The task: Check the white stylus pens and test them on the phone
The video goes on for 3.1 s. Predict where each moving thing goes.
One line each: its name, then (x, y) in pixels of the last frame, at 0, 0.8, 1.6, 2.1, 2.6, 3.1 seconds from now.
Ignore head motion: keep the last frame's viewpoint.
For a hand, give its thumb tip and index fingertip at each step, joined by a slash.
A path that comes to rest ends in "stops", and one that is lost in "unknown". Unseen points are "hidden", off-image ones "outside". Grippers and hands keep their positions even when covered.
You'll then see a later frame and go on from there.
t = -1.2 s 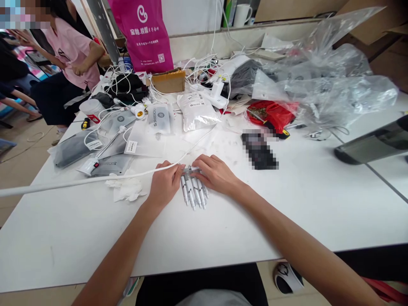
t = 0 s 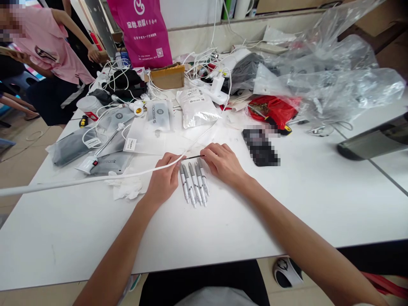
white stylus pen: (199, 156) (195, 163) (203, 165) (206, 160) (204, 155) (226, 138)
left hand: (179, 164)/(188, 157) (186, 166)/(188, 164) (186, 170)/(195, 162) (194, 172)/(201, 170) (195, 171)/(201, 165) (194, 168)/(198, 169)
right hand: (205, 155)/(201, 157) (203, 162)/(197, 164) (194, 170)/(195, 155) (203, 168)/(209, 147) (204, 162)/(205, 140) (223, 149)/(234, 126)

